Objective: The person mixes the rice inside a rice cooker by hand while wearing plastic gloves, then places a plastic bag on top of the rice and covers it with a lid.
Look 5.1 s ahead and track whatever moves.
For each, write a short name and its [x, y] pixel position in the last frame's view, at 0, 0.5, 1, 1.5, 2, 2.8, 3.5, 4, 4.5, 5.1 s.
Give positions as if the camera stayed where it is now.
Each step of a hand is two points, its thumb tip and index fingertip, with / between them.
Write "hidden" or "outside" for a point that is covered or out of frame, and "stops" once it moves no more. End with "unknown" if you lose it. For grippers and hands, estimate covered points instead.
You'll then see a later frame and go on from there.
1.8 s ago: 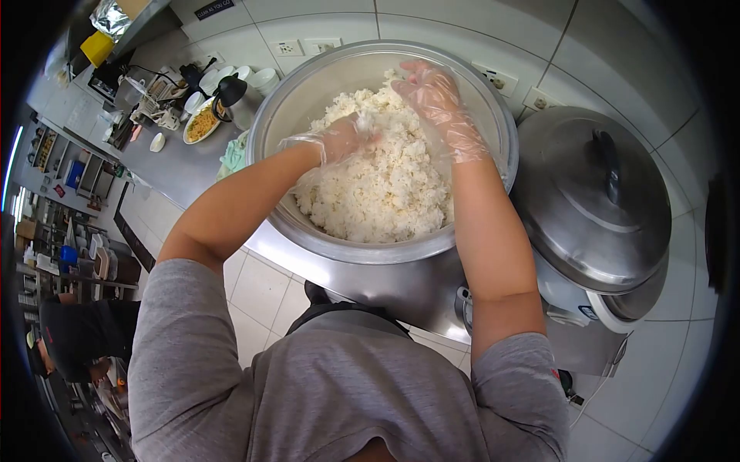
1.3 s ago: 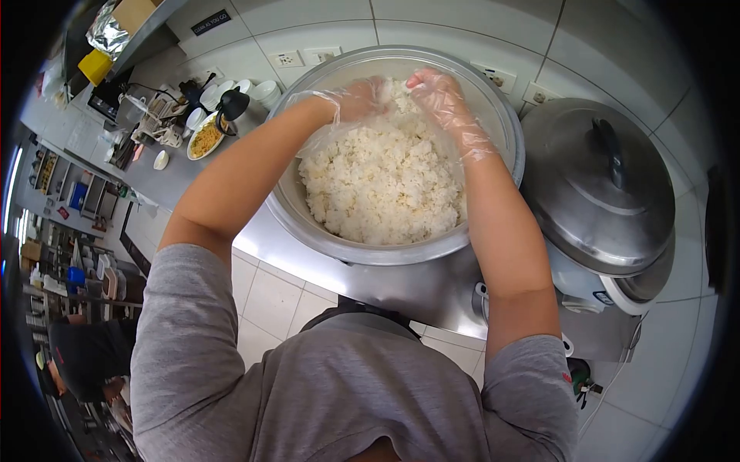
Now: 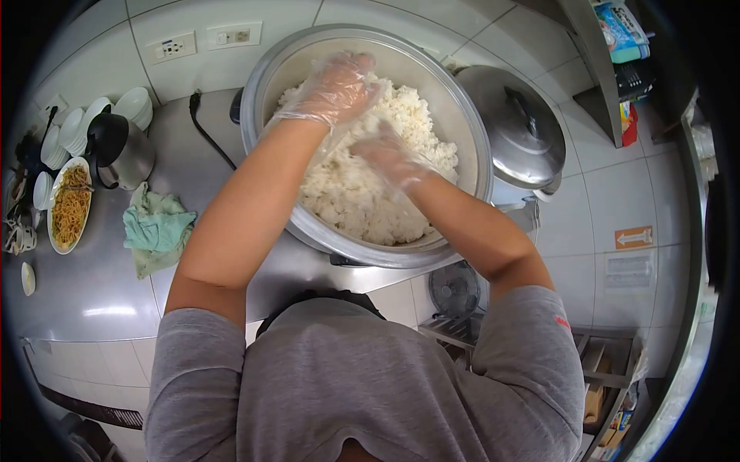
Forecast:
cooked white rice: [370, 179] [370, 170] [364, 165] [372, 162] [368, 161] [361, 157] [404, 153] [397, 152] [375, 160] [365, 155]
left hand: [377, 84]/[370, 63] [355, 75]/[352, 59] [351, 75]/[341, 67] [346, 70]/[337, 65] [348, 65]/[343, 54] [331, 65]/[323, 56] [421, 190]/[433, 173] [423, 153]/[428, 144] [374, 84]/[342, 80] [342, 86]/[356, 75]
right hand: [351, 148]/[372, 124] [374, 89]/[396, 72] [356, 149]/[351, 117] [388, 93]/[406, 71] [411, 124]/[413, 134] [369, 183]/[354, 152] [428, 105]/[436, 69] [436, 94]/[432, 80] [399, 178]/[387, 155] [402, 238]/[376, 217]

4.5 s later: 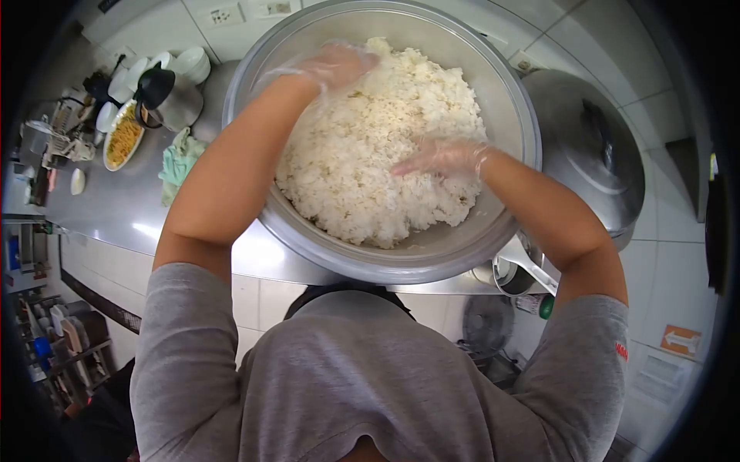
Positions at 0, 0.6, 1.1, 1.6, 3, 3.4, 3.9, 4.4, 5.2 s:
cooked white rice: [379, 144] [355, 133] [379, 160] [416, 152] [405, 144] [410, 162] [399, 159] [406, 164] [413, 150]
left hand: [379, 55]/[356, 52] [342, 55]/[365, 45] [369, 118]/[397, 111] [447, 236]/[438, 220] [436, 195]/[441, 161] [410, 103]/[409, 71] [414, 126]/[412, 107] [416, 110]/[397, 96] [409, 96]/[377, 66]
right hand: [401, 171]/[409, 145] [375, 240]/[363, 209] [427, 108]/[421, 78] [439, 87]/[444, 49] [437, 93]/[436, 56] [453, 76]/[453, 54] [455, 78]/[450, 59] [430, 101]/[428, 78] [451, 88]/[446, 77]

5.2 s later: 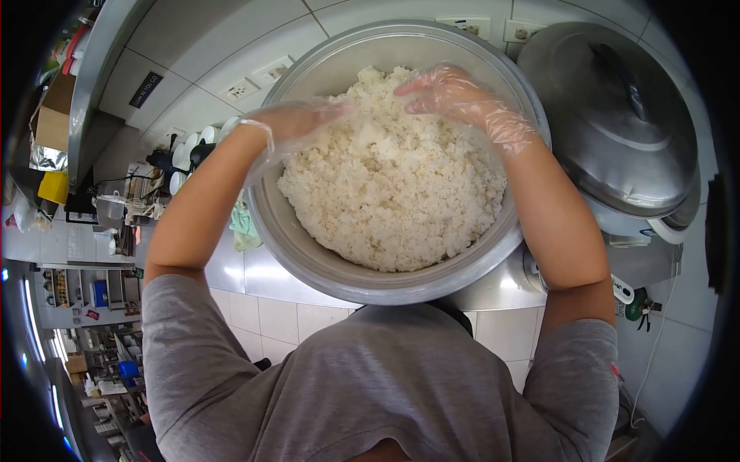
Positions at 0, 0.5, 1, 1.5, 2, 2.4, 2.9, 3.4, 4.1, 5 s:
cooked white rice: [393, 173] [392, 172] [375, 175] [357, 188] [370, 182] [394, 180] [388, 186] [361, 189] [361, 194] [325, 189]
left hand: [356, 129]/[341, 107] [401, 172]/[383, 155] [301, 66]/[305, 72] [289, 65]/[287, 51] [320, 103]/[310, 111] [374, 108]/[372, 109] [398, 198]/[432, 190] [306, 100]/[307, 90] [312, 111]/[306, 83] [297, 108]/[299, 94]
right hand: [407, 99]/[406, 89] [402, 87]/[400, 64] [366, 69]/[383, 56] [311, 195]/[294, 179] [390, 130]/[390, 121] [390, 92]/[433, 60] [403, 104]/[414, 68] [338, 165]/[363, 142] [359, 139]/[392, 123] [316, 190]/[323, 174]

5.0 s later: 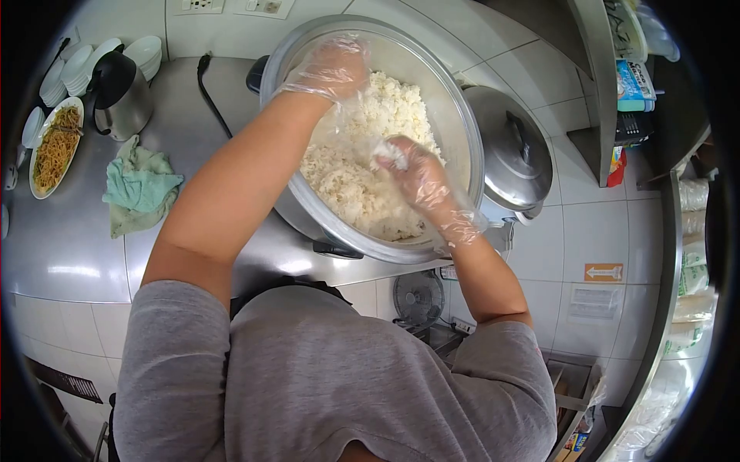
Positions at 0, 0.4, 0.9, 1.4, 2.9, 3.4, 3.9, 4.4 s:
cooked white rice: [368, 159] [370, 161] [383, 160] [370, 161] [370, 168] [378, 163] [400, 168] [407, 173]
left hand: [354, 68]/[360, 56] [345, 69]/[350, 57] [338, 72]/[340, 64] [346, 64]/[344, 58] [338, 59]/[335, 53] [313, 106]/[311, 91] [443, 91]/[424, 85] [422, 178]/[427, 177]
right hand: [377, 159]/[380, 147] [401, 141]/[412, 124] [426, 148]/[425, 133] [353, 102]/[349, 77] [343, 153]/[321, 134] [449, 120]/[439, 99] [456, 109]/[467, 87] [454, 113]/[456, 101]

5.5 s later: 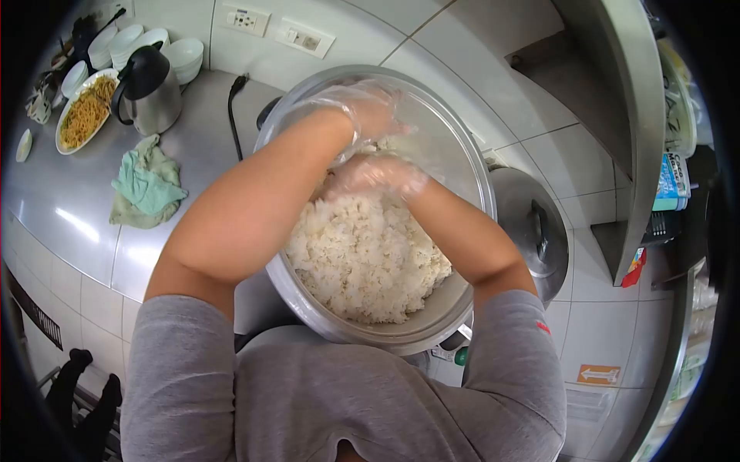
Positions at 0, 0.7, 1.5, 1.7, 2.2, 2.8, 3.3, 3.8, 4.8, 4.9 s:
cooked white rice: [368, 243] [375, 249] [412, 260] [384, 256] [384, 246] [404, 252] [392, 259] [379, 241] [349, 239] [351, 238]
left hand: [405, 123]/[395, 84] [351, 135]/[359, 118] [416, 253]/[370, 206] [395, 198]/[391, 172] [358, 273]/[347, 261] [400, 203]/[377, 188] [376, 160]/[372, 142] [344, 149]/[341, 133] [344, 132]/[341, 116] [343, 134]/[340, 116]
right hand: [323, 199]/[313, 186] [405, 210]/[401, 180] [460, 177]/[472, 138] [458, 172]/[473, 135] [467, 176]/[484, 140] [487, 193]/[498, 156] [376, 301]/[349, 290] [338, 206]/[345, 190] [327, 291]/[324, 274] [335, 275]/[328, 259]

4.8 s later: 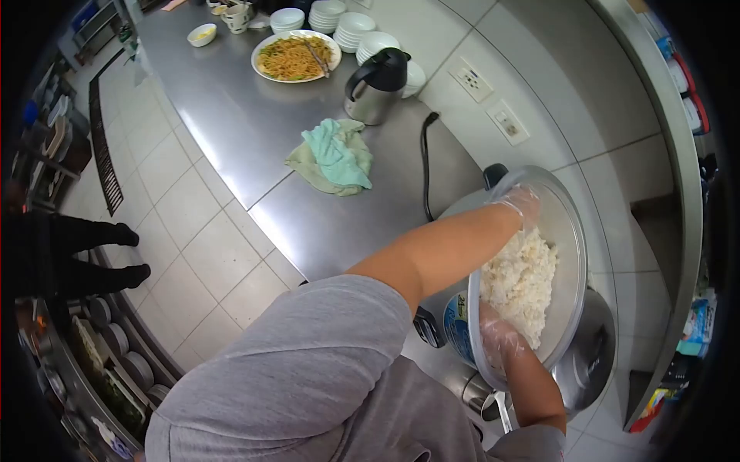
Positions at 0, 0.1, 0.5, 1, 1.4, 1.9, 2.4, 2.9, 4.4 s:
cooked white rice: [518, 283] [521, 281] [497, 286] [498, 283] [501, 290] [505, 302] stops
clear plastic bag: hidden hidden hidden hidden hidden hidden [549, 233] [574, 290] [525, 292]
left hand: [525, 214]/[524, 201] [524, 215]/[524, 201] [525, 210]/[521, 202] [526, 304]/[515, 288] [545, 306]/[546, 278] [590, 282]/[575, 270] [563, 214]/[554, 220] [570, 359]/[604, 337] [557, 261]/[576, 229]
right hand: [458, 318]/[457, 306] [471, 308]/[469, 295] [561, 253]/[561, 250] [538, 325]/[541, 321] [548, 309]/[550, 291] [563, 312]/[579, 292] [562, 286]/[576, 285] [590, 289]/[592, 288] [606, 357]/[611, 349]

